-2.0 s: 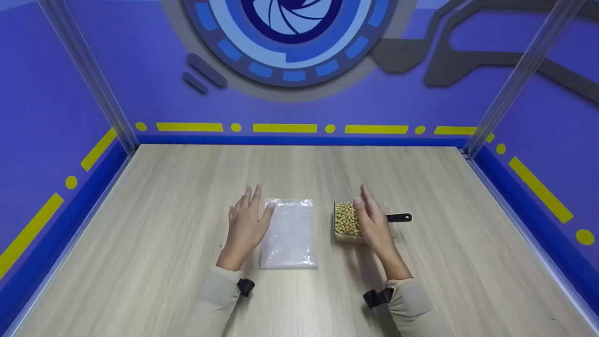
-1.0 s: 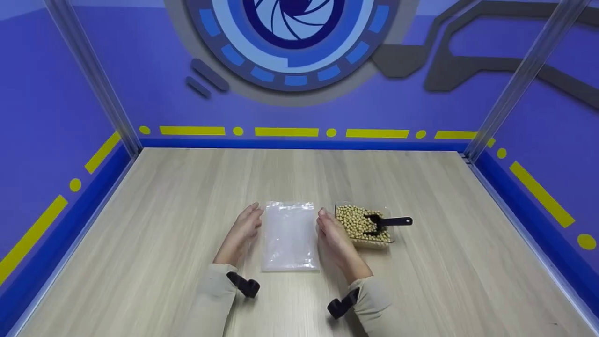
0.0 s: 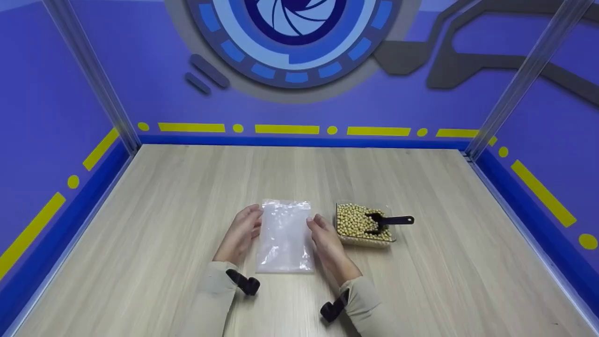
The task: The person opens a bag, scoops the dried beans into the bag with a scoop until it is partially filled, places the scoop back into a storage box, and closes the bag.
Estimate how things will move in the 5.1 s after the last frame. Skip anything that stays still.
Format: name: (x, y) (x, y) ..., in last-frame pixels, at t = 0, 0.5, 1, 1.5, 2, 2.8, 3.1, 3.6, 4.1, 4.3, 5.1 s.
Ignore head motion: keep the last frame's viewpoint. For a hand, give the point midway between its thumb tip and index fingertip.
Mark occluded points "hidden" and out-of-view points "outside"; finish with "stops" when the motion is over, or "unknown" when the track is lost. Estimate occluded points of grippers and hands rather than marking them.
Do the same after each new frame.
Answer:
left hand: (265, 212) (265, 211) (264, 211) (274, 205) (286, 205) (297, 211) (298, 209) (299, 204) (310, 216) (313, 220) (315, 225)

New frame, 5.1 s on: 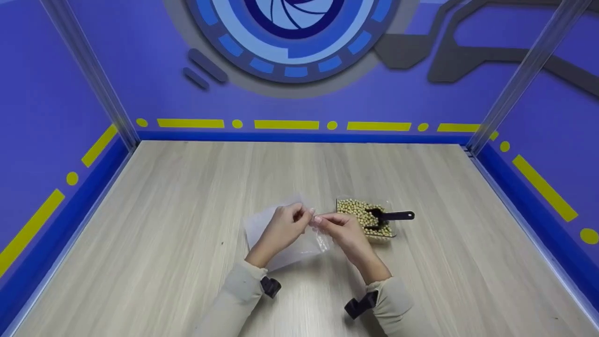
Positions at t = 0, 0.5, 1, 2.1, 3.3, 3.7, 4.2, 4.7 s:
left hand: (315, 220) (315, 222) (314, 220) (316, 219) (314, 222) (314, 225) (314, 230) (315, 235)
right hand: (318, 224) (320, 222) (320, 221) (321, 219) (324, 218) (326, 215) (328, 213) (331, 212)

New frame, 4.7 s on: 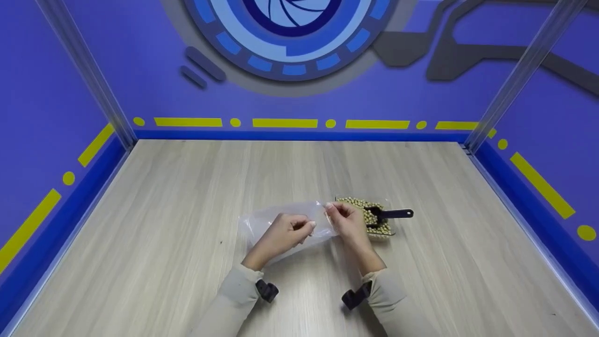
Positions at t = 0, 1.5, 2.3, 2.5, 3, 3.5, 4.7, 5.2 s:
left hand: (314, 234) (308, 224) (308, 207) (309, 211) (314, 217) (314, 220) (310, 222) (308, 221)

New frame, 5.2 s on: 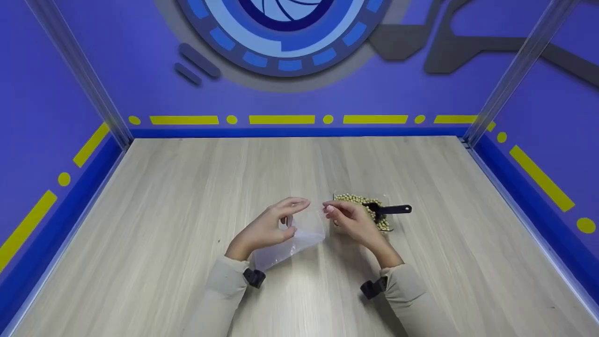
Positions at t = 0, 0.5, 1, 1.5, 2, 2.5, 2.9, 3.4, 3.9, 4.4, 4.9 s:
black plastic scoop: (380, 212) (380, 212) (380, 212) (377, 213) (376, 214) (371, 211) (370, 210) (371, 209) (370, 212) stops
right hand: (329, 211) (350, 204) (370, 203) (386, 208) (386, 216) (383, 213) stops

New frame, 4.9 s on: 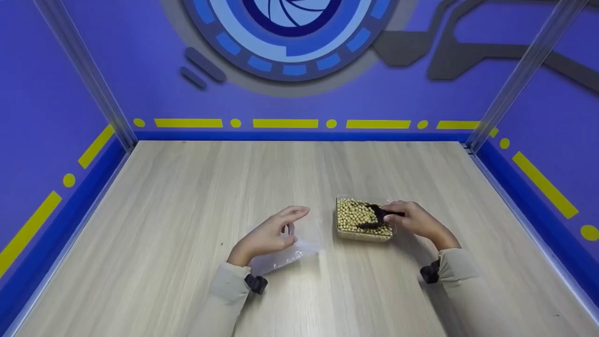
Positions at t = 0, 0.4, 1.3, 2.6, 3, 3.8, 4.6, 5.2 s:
black plastic scoop: (372, 216) (371, 216) (369, 213) (374, 204) (367, 205) (340, 218) (331, 220) (331, 218)
right hand: (385, 217) (386, 216) (387, 215) (390, 209) (384, 210) (359, 217) (349, 218) (349, 215)

